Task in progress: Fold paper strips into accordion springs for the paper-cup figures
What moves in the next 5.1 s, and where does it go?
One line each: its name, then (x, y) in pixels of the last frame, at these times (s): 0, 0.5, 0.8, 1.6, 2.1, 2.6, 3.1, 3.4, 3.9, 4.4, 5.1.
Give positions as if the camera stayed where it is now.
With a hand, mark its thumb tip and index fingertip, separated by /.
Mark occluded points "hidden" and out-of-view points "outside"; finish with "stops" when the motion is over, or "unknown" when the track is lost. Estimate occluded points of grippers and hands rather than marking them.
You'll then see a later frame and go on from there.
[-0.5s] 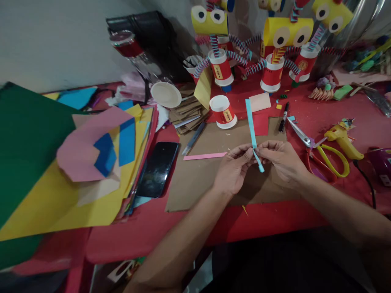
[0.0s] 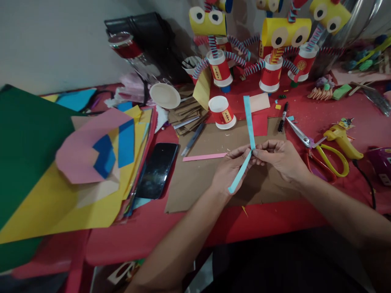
left hand: (254, 150)/(251, 148) (257, 148)/(254, 151) (256, 148)/(258, 150) (257, 154)/(250, 151) (254, 150)/(243, 150) (252, 145)/(250, 147) (254, 148)/(247, 148) (256, 151)/(253, 154) (251, 150)/(244, 151) (253, 147)/(247, 151) (254, 147)/(252, 152)
right hand: (246, 155)/(255, 154) (249, 149)/(259, 153) (248, 151)/(258, 154) (247, 155)/(256, 155) (246, 161)/(249, 157) (251, 150)/(253, 155) (250, 146)/(254, 152) (250, 147)/(256, 154) (247, 158)/(249, 150) (250, 152)/(246, 148) (250, 146)/(246, 150)

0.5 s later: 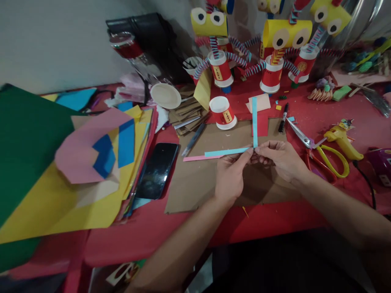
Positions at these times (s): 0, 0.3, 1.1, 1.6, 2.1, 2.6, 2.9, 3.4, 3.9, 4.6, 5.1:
joined light blue paper strips: (255, 147) (254, 148) (255, 153) (251, 154) (252, 151) (252, 150) (253, 150) (246, 151) (250, 148) (253, 146) (254, 145)
left hand: (258, 149)/(255, 151) (257, 148)/(258, 150) (258, 155)/(250, 152) (255, 151)/(244, 151) (253, 145)/(250, 147) (255, 149)/(248, 149) (257, 152)/(254, 155) (251, 150)/(245, 152) (253, 148)/(247, 151) (255, 147)/(252, 152) (252, 147)/(255, 152)
right hand: (249, 150)/(259, 154) (249, 151)/(258, 154) (248, 155)/(257, 155) (247, 162)/(250, 158) (251, 151)/(253, 155) (251, 146)/(254, 153) (250, 148)/(257, 155) (247, 159)/(249, 151) (251, 152)/(247, 149) (251, 147)/(247, 151) (251, 146)/(251, 148)

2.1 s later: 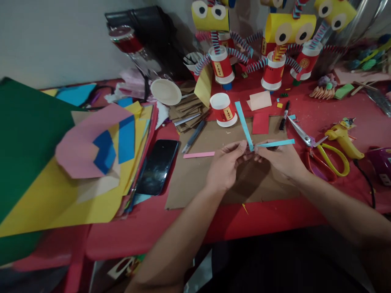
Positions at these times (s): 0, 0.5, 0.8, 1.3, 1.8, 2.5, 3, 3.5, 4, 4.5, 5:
left hand: (254, 142)/(251, 145) (255, 146)/(248, 146) (257, 149)/(254, 152) (252, 148)/(245, 149) (254, 145)/(248, 148) (255, 145)/(253, 149) (253, 144)/(255, 149) (255, 146)/(254, 149) (255, 148)/(250, 146) (256, 150)/(251, 150) (259, 150)/(251, 152)
right hand: (252, 148)/(254, 153) (251, 143)/(255, 150) (251, 145)/(257, 152) (248, 156)/(250, 148) (251, 150)/(247, 146) (252, 144)/(247, 148) (252, 143)/(251, 145) (252, 144)/(251, 149) (253, 144)/(258, 147) (251, 150)/(256, 149) (248, 151)/(252, 153)

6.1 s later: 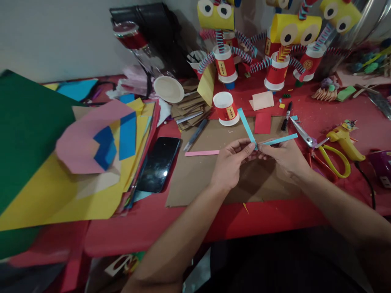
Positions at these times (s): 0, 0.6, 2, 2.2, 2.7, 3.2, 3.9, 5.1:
left hand: (259, 143)/(254, 144) (255, 142)/(251, 143) (256, 153)/(255, 154) (258, 150)/(258, 152) (257, 145)/(258, 144) (258, 147)/(258, 145) (259, 153)/(253, 149) (255, 146)/(252, 146)

